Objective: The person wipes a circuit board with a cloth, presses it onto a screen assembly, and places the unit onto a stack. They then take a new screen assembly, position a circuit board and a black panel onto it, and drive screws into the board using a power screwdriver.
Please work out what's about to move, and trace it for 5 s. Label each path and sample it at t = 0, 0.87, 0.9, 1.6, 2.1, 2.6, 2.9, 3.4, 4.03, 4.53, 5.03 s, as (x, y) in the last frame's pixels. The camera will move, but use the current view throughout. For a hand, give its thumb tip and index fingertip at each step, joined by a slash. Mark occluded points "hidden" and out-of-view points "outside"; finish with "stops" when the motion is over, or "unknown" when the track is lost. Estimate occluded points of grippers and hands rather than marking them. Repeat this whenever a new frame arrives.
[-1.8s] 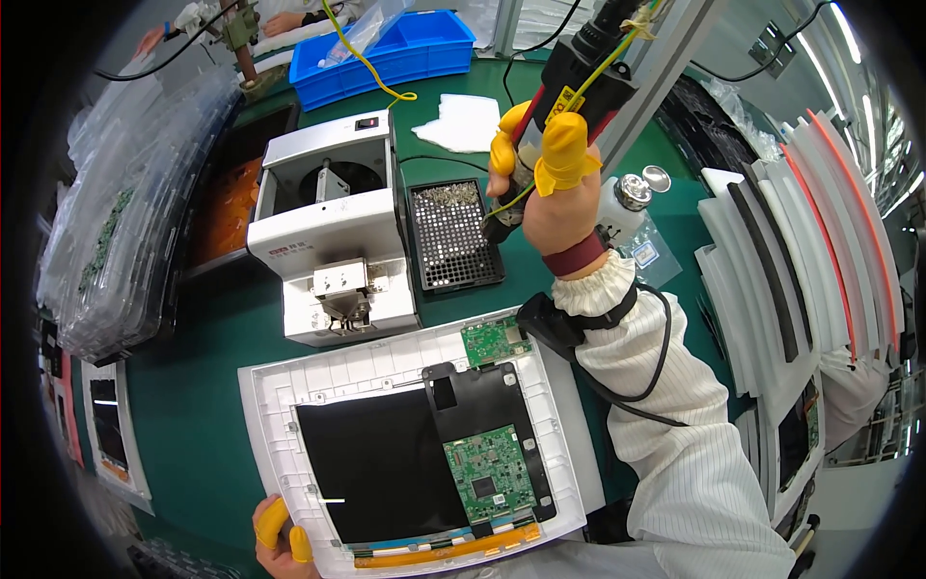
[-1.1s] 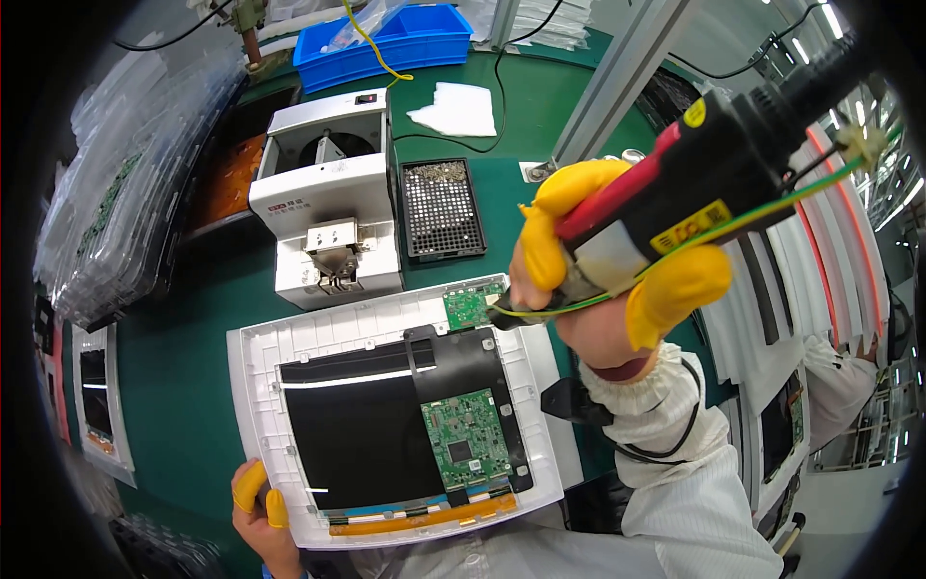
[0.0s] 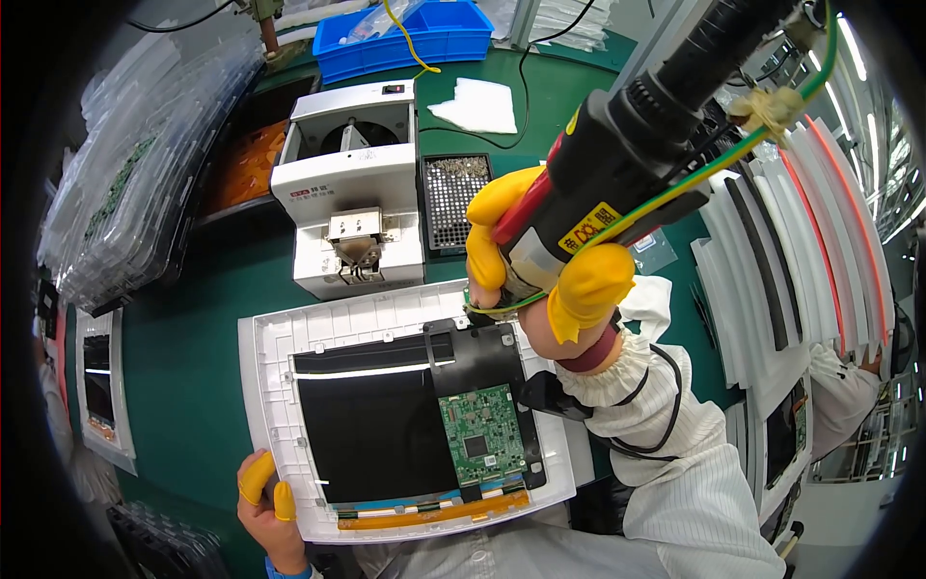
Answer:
black and red power screwdriver: (586, 195) (579, 188) (576, 186) (566, 172) (571, 178) (645, 166) (675, 101) (573, 79) (571, 82) (608, 124) (551, 176)
right hand: (615, 264)/(463, 205) (602, 258)/(459, 194) (605, 263)/(458, 193) (680, 244)/(468, 171) (671, 249)/(471, 179) (733, 226)/(525, 129) (667, 103)/(610, 72) (563, 90)/(520, 83) (554, 93)/(516, 90) (717, 173)/(500, 97) (618, 250)/(440, 173)

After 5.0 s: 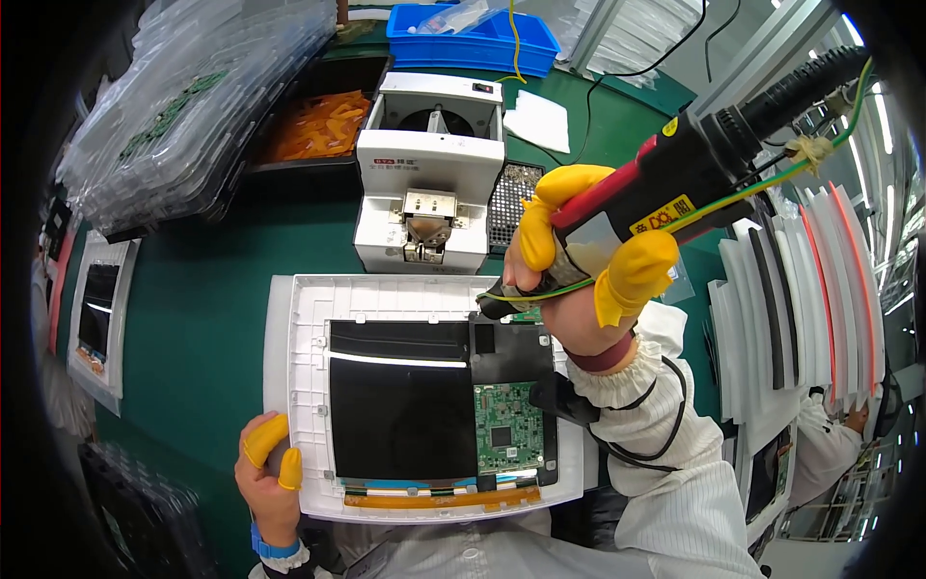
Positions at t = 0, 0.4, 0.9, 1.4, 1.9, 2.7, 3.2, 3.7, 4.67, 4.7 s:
black and red power screwdriver: (644, 198) (626, 204) (628, 207) (610, 210) (572, 199) (586, 176) (594, 187) (713, 204) (635, 199) (635, 198)
right hand: (688, 264)/(542, 174) (661, 267)/(525, 182) (662, 270)/(529, 182) (629, 277)/(501, 192) (522, 260)/(480, 209) (683, 256)/(506, 162) (669, 253)/(492, 185) (754, 256)/(610, 137) (722, 264)/(544, 159) (721, 266)/(549, 161)

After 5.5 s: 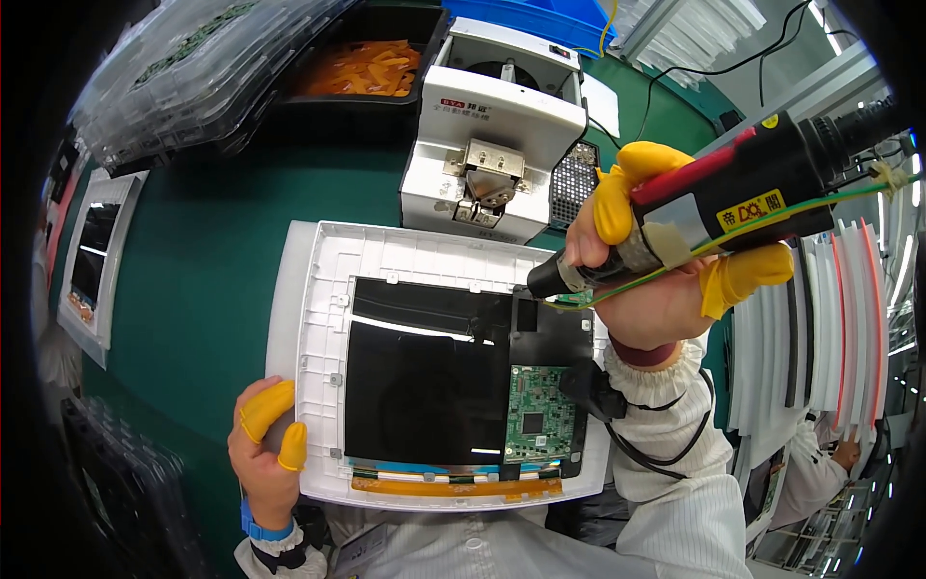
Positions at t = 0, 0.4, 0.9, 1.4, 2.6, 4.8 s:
black and red power screwdriver: (712, 200) (710, 210) (694, 168) (703, 187) (818, 251) (783, 291)
left hand: (306, 424)/(287, 394) (311, 426)/(289, 395) (312, 426)/(289, 396) (308, 424)/(287, 395) (293, 408)/(279, 379) (283, 400)/(270, 372)
right hand: (785, 291)/(638, 137) (786, 305)/(635, 150) (779, 245)/(617, 121) (774, 264)/(619, 150) (849, 295)/(758, 192) (797, 344)/(722, 242)

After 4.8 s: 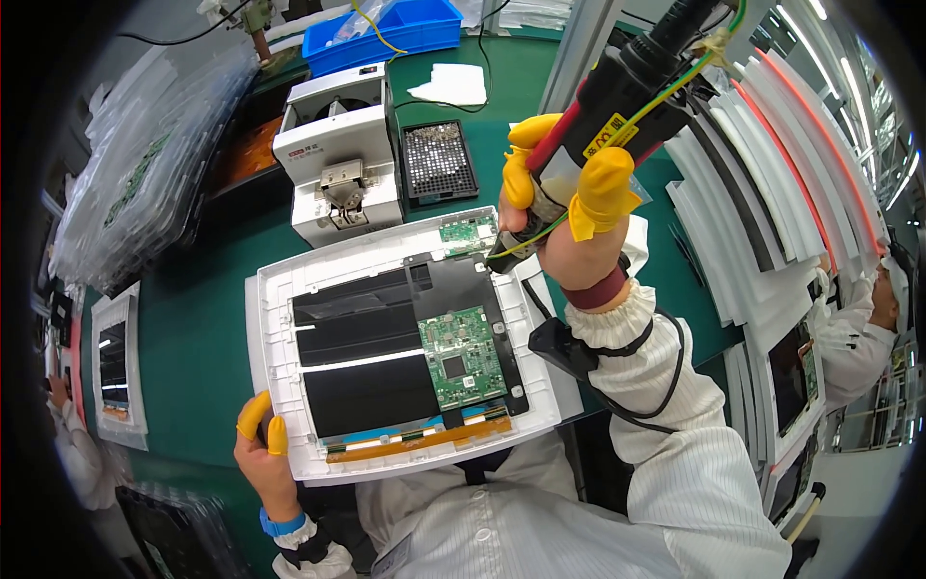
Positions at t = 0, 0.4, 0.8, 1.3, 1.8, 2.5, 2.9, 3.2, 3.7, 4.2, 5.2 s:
black and red power screwdriver: (593, 133) (576, 131) (565, 131) (571, 55) (358, 37) (354, 44) (366, 37) (318, 61) (398, 45) (675, 203) (651, 284)
right hand: (626, 169)/(518, 132) (601, 169)/(500, 134) (576, 175)/(496, 147) (598, 84)/(470, 65) (365, 49)/(313, 49) (365, 30)/(302, 79) (366, 46)/(315, 55) (280, 106)/(277, 92) (424, 34)/(318, 100) (747, 252)/(575, 184) (695, 355)/(537, 274)

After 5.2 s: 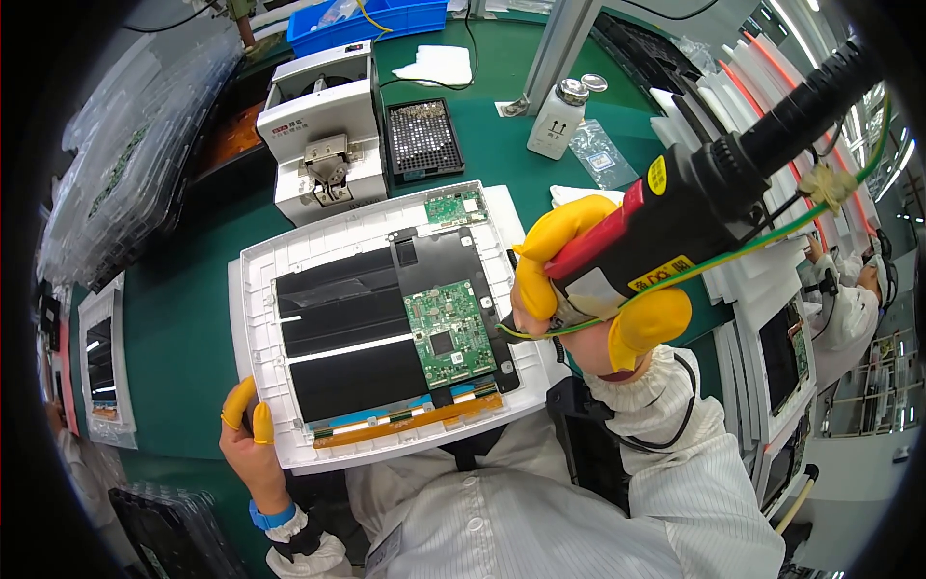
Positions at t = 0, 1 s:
right hand: (694, 312)/(525, 239) (691, 292)/(528, 237)

